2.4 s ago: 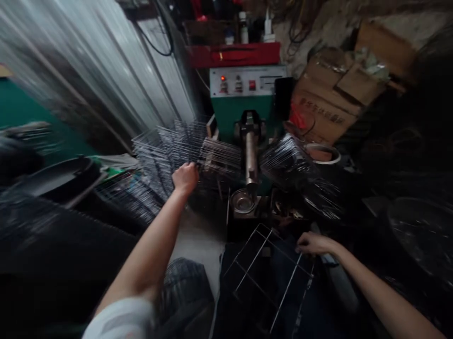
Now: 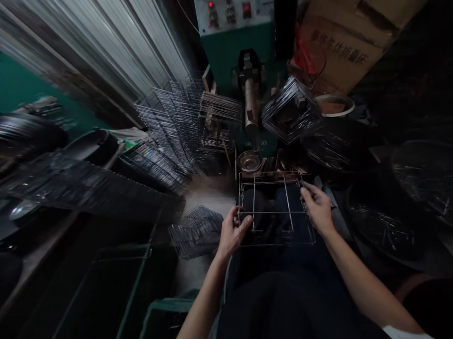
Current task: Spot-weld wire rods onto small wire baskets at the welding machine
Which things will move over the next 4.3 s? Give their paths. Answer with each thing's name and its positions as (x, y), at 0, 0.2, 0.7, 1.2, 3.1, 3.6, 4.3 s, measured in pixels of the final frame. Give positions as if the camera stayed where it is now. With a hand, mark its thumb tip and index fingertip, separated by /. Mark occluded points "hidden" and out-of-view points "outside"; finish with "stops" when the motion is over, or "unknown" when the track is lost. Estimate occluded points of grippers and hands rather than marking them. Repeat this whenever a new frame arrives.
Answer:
rectangular wire frame: (276, 209) (279, 229) (282, 223) (274, 216) hidden hidden hidden
rectangular wire frame: hidden hidden hidden hidden (258, 197) (282, 212) (277, 214)
left hand: (250, 219)/(245, 216) (250, 237)/(244, 219) (243, 220)/(245, 215) (239, 202)/(240, 204) unknown
right hand: (302, 194)/(300, 187) (304, 199)/(302, 190) (307, 198)/(306, 186) (300, 197)/(299, 180) (298, 191)/(297, 163) (303, 195)/(299, 184) (306, 237)/(306, 196)

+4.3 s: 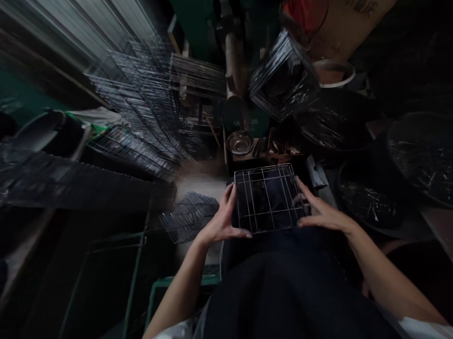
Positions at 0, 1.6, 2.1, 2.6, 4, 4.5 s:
small wire basket: (268, 198) (268, 197) (268, 197) (268, 197) (270, 201) (271, 209)
rectangular wire frame: hidden hidden (380, 124) (276, 204) (270, 202) hidden
right hand: (297, 221)/(299, 178) (327, 139)/(327, 142) outside/(451, 138) (310, 193)/(307, 177) (302, 218)/(296, 189) (303, 229)/(298, 201)

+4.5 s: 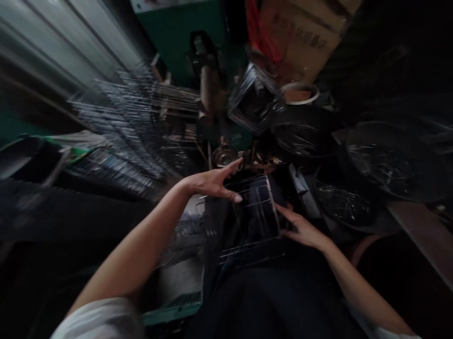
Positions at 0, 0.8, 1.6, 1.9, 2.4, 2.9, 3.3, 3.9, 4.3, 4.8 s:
small wire basket: (244, 215) (249, 187) (247, 184) (247, 183) (237, 185) (211, 178) (203, 168) stops
bunch of short wire rods: hidden hidden (377, 176) (378, 177) (319, 168) (243, 174) (229, 170) (226, 163) stops
left hand: (232, 199)/(241, 162) (238, 193)/(241, 159) (239, 189)/(245, 161) (242, 188)/(246, 159) (248, 192)/(248, 166) (222, 187)/(219, 160) (211, 182)/(208, 158) (210, 175)/(206, 155) (209, 173)/(205, 152) (209, 171)/(204, 147)

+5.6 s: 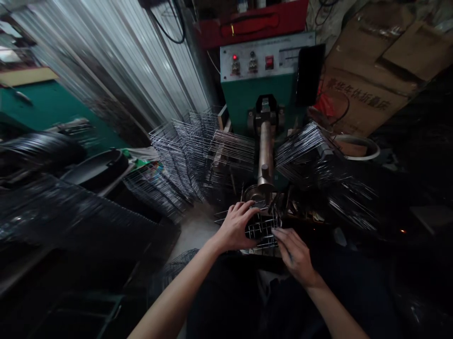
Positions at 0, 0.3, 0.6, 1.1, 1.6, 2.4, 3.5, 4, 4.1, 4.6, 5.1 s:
small wire basket: (253, 229) (253, 224) (253, 224) (253, 223) (251, 215) (256, 211) (270, 235) (297, 231) (297, 232) (302, 235) (300, 228)
bunch of short wire rods: (280, 237) (279, 225) (277, 225) (278, 225) (279, 212) (284, 215) (295, 256) (278, 233) (281, 235) (288, 246) (285, 240)
left hand: (255, 241)/(260, 211) (256, 228)/(258, 199) (255, 226)/(257, 198) (255, 225)/(256, 198) (255, 213)/(252, 189) (249, 220)/(241, 181) (244, 254)/(238, 209) (284, 252)/(266, 213) (286, 253)/(270, 220) (290, 257)/(275, 225) (287, 249)/(271, 220)
right hand: (280, 240)/(271, 230) (276, 224)/(269, 218) (273, 222)/(266, 216) (273, 220)/(271, 218) (274, 209)/(271, 210) (280, 215)/(280, 212) (312, 261)/(298, 257) (288, 246)/(274, 238) (293, 248)/(276, 238) (295, 253)/(279, 247) (291, 245)/(275, 239)

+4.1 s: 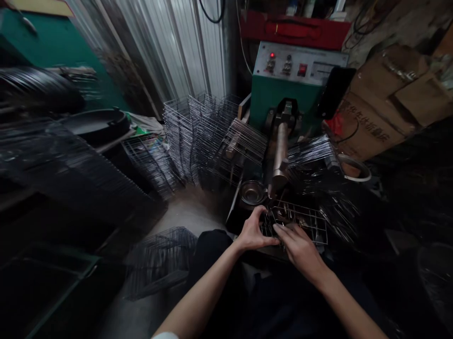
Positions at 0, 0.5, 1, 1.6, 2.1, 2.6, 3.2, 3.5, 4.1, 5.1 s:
small wire basket: (292, 227) (296, 230) (294, 224) (289, 219) (288, 217) (281, 212) (281, 212) (278, 212) (275, 208) (265, 205)
bunch of short wire rods: (277, 226) (284, 236) (281, 230) (280, 226) (279, 223) (276, 211) (278, 211) (280, 210) (280, 203) (300, 223)
left hand: (278, 243)/(269, 212) (281, 247)/(272, 217) (279, 240)/(270, 213) (276, 234)/(267, 209) (275, 230)/(266, 208) (273, 217)/(264, 197) (271, 215)/(264, 196) (270, 212)/(263, 193) (268, 205)/(262, 187) (247, 227)/(238, 202)
right hand: (286, 239)/(273, 227) (288, 243)/(276, 235) (286, 236)/(273, 227) (282, 229)/(271, 224) (282, 225)/(270, 220) (277, 211)/(270, 207) (275, 209)/(272, 206) (276, 205)/(274, 202) (277, 199)/(278, 202) (301, 226)/(303, 226)

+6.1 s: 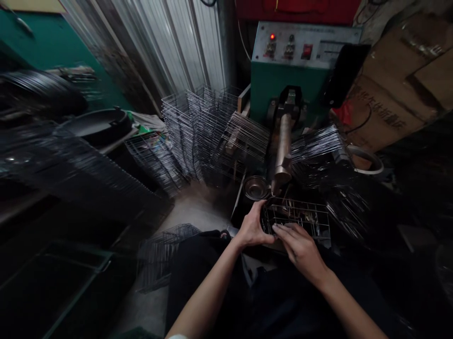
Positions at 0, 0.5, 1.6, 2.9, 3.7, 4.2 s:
small wire basket: (295, 224) (295, 214) (291, 210) (282, 202) (259, 224) (296, 226)
bunch of short wire rods: (280, 231) (282, 222) (282, 209) (316, 224) (300, 270) (283, 231)
left hand: (275, 237)/(268, 201) (276, 228)/(268, 194) (274, 213)/(267, 185) (260, 226)/(248, 202) (237, 235)/(232, 204) (276, 237)/(271, 200)
right hand: (285, 238)/(271, 226) (283, 226)/(271, 217) (280, 208)/(276, 205) (316, 222)/(316, 219) (307, 278)/(294, 253) (285, 237)/(274, 227)

